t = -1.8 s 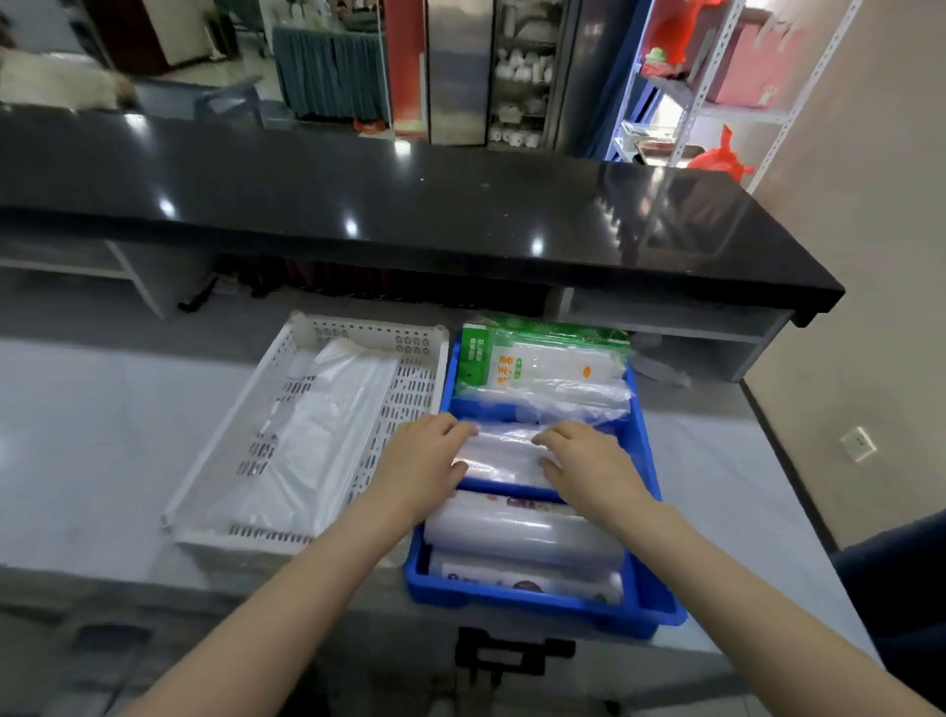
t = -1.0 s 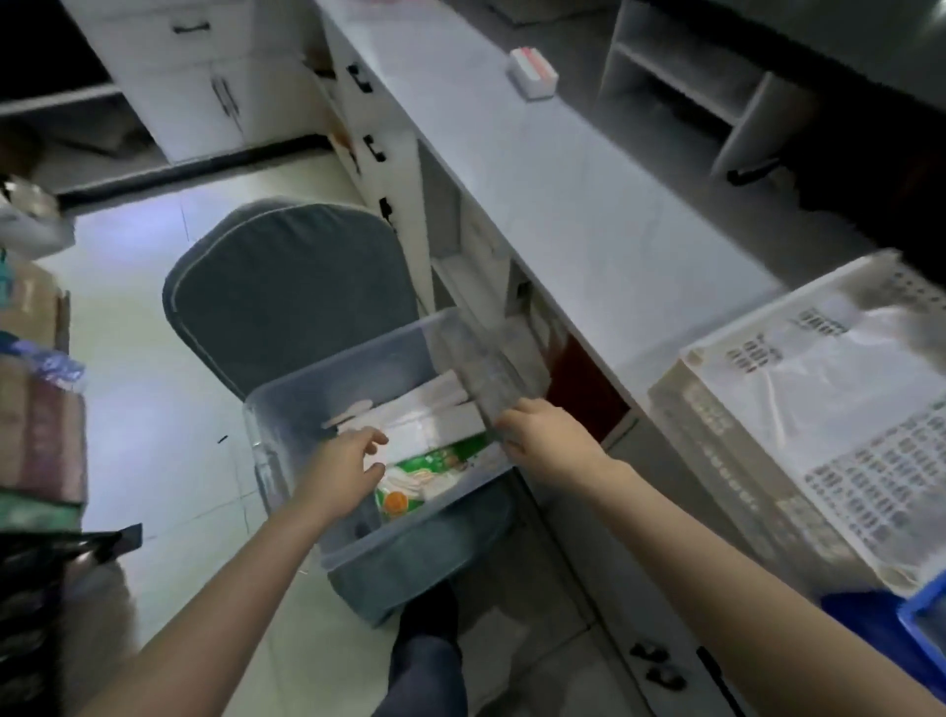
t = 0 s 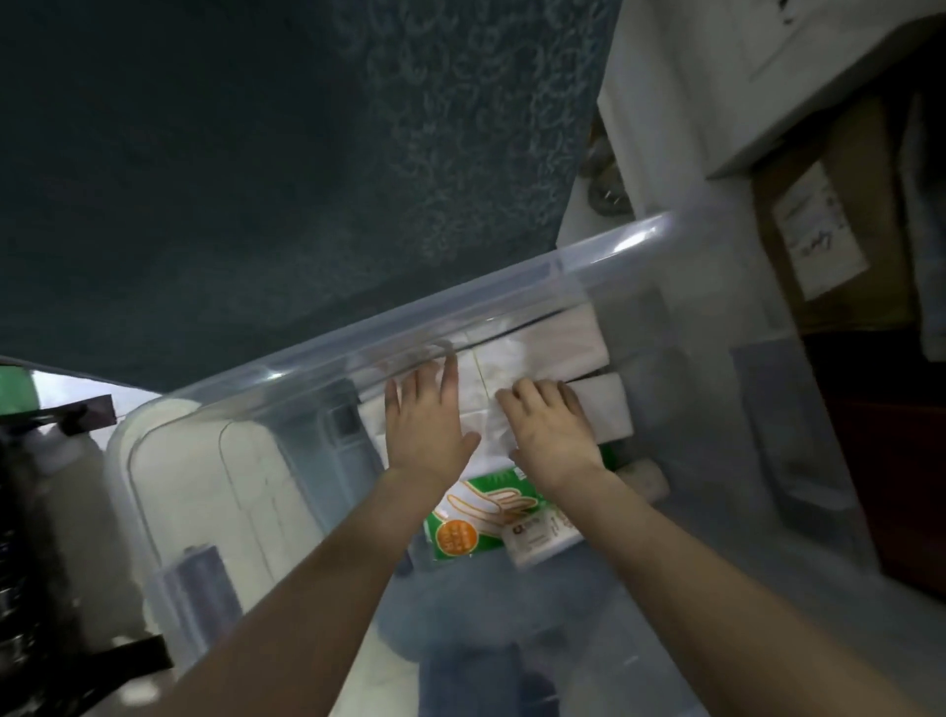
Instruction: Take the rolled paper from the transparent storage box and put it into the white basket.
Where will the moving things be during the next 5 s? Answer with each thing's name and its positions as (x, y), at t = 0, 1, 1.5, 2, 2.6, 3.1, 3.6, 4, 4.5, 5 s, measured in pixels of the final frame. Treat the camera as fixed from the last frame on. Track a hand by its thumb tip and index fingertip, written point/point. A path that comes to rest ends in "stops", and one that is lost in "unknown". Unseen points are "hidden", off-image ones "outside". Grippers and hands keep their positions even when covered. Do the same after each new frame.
white banded paper roll: (485, 367) (489, 433) (529, 521) hidden hidden hidden hidden hidden hidden hidden
second white banded paper roll: (510, 429) (555, 488) outside hidden hidden hidden hidden hidden hidden hidden
left hand: (479, 427)/(449, 350) (491, 434)/(481, 421) (488, 555)/(464, 534) unknown
right hand: (516, 436)/(501, 391) (545, 491)/(533, 472) (710, 704)/(696, 644) unknown

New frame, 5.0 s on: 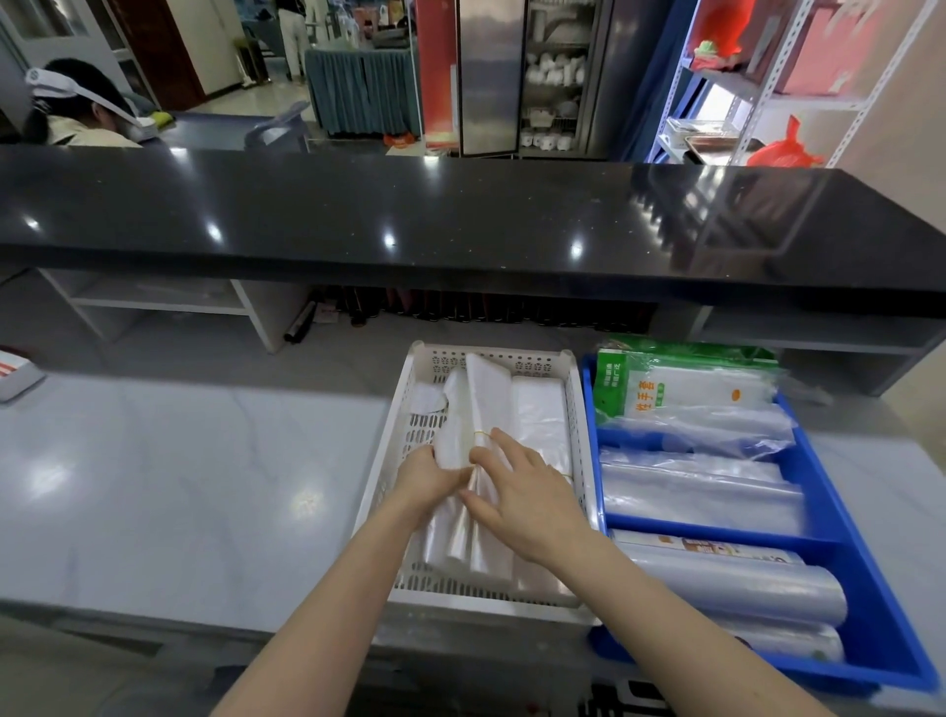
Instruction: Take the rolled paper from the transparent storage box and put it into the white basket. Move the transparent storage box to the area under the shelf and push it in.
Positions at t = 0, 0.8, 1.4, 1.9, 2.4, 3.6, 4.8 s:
white banded paper roll: (491, 466) (488, 462) (464, 538) hidden hidden hidden hidden
loose white plastic bags: (449, 466) (428, 463) (477, 412) (493, 475) (477, 473) hidden (504, 438)
left hand: (472, 471)/(464, 460) (423, 432)/(426, 424) (468, 371)/(454, 335) (489, 500)/(466, 426) (469, 493)/(444, 454) outside outside
right hand: (463, 489)/(471, 455) (455, 492)/(461, 453) (513, 410)/(512, 357) (518, 482)/(512, 455) (489, 469)/(478, 432) outside/(208, 699) outside

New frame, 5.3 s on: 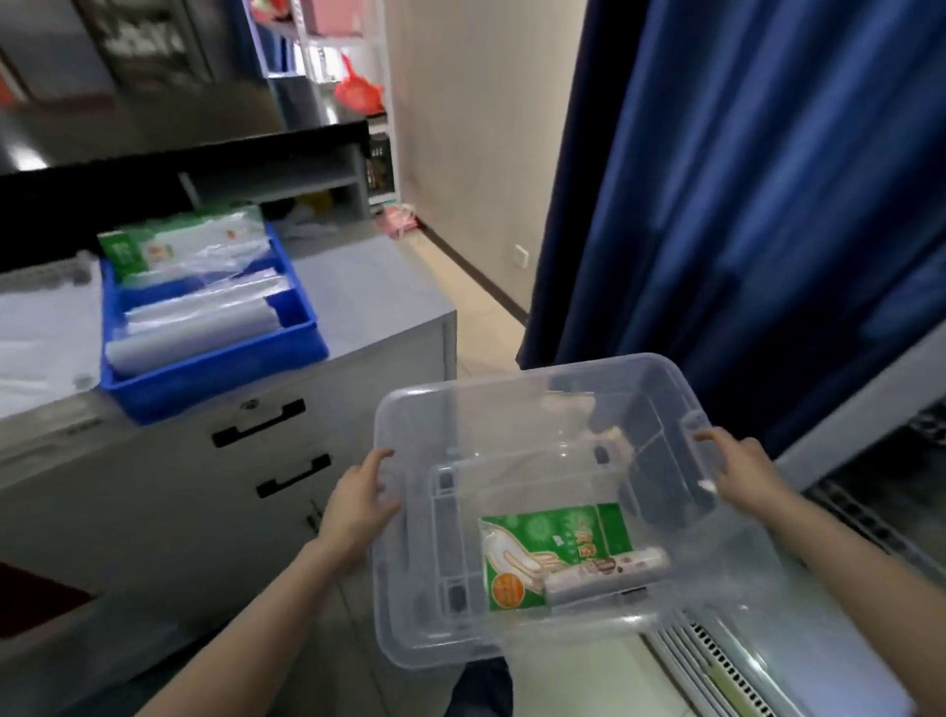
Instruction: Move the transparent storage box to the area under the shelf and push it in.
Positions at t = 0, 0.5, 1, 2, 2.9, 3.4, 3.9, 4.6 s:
transparent storage box: (559, 510) (629, 371) (561, 280) (414, 177) (262, 153) (207, 136) (193, 122) (227, 125)
left hand: (398, 497)/(392, 452) (503, 337)/(499, 313) (472, 256)/(465, 245) (352, 162)/(345, 153) (204, 140)/(193, 135) (145, 112)/(136, 106) (129, 94)/(127, 87) (186, 82)/(194, 78)
right hand: (724, 466)/(698, 437) (758, 323)/(739, 298) (637, 223)/(631, 210) (463, 134)/(453, 125) (295, 108)/(281, 103) (248, 102)/(238, 98) (233, 92)/(231, 88) (249, 104)/(259, 100)

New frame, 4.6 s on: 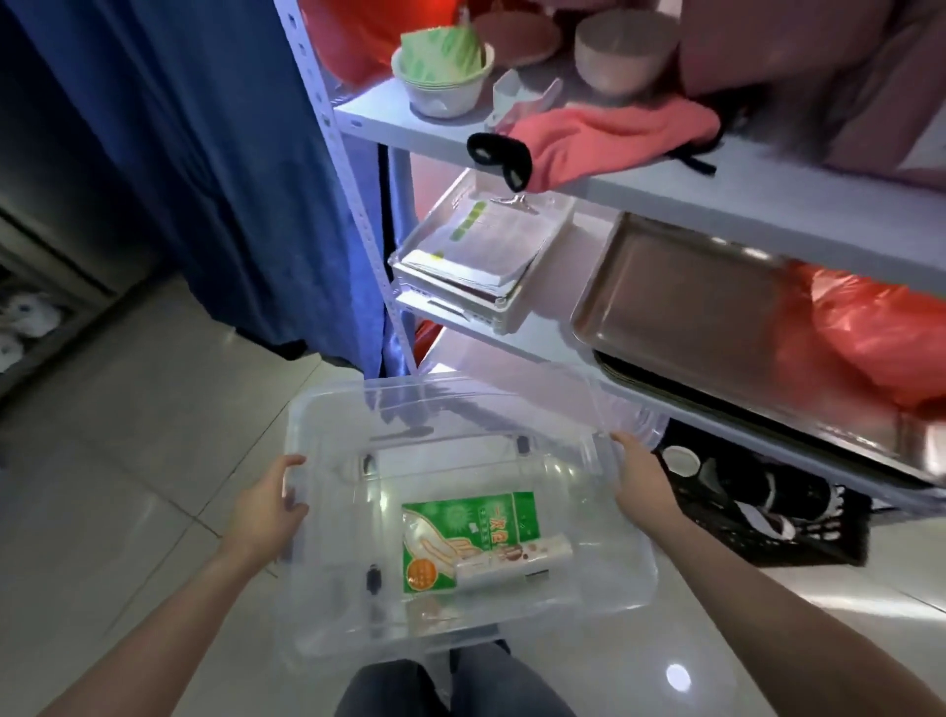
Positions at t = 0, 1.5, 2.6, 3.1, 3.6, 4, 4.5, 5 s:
transparent storage box: (466, 514) (445, 497) (448, 509) stops
transparent box lid: hidden (628, 421) (611, 427) (565, 502) (547, 525) (508, 512) (484, 535) (493, 520)
left hand: (297, 509)/(300, 464) (386, 451)/(392, 432) (513, 460)/(527, 452) (556, 502)/(575, 482) (551, 521)/(567, 515) (501, 525)/(513, 535) (426, 535)/(441, 508) (413, 470)/(416, 452)
right hand: (623, 484)/(611, 435) (532, 535)/(543, 510) (600, 463)/(600, 445) (563, 579)/(557, 568) (571, 651)/(562, 648) (597, 619)/(595, 608) (543, 585)/(567, 580) (549, 589)/(574, 584)

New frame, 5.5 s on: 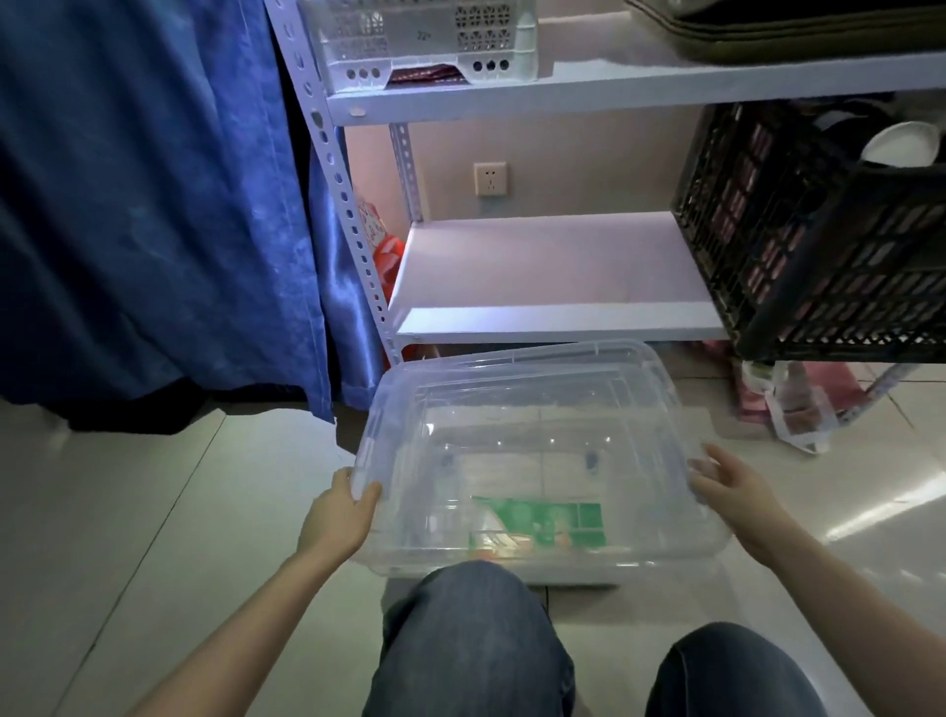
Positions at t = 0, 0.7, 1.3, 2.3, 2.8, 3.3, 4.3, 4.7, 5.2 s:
transparent storage box: (520, 473) (520, 473) (520, 473) (532, 484) (531, 486) (555, 435) (552, 255) (549, 240) (558, 221)
transparent box lid: (535, 458) (536, 462) (528, 470) (531, 473) (530, 474) (552, 412) (558, 213) (552, 197) (562, 175)
left hand: (374, 483)/(354, 477) (385, 479)/(369, 489) (387, 467)/(372, 473) (388, 461)/(372, 471) (395, 482)/(372, 461) (373, 410)/(356, 378) (420, 204)/(399, 186) (483, 231)/(467, 227) (475, 215)/(471, 187)
right hand: (688, 483)/(702, 450) (683, 487)/(693, 453) (678, 469)/(688, 472) (685, 470)/(692, 456) (679, 489)/(697, 476) (754, 433)/(762, 419) (738, 197)/(752, 178) (726, 170)/(735, 164) (636, 199)/(633, 164)

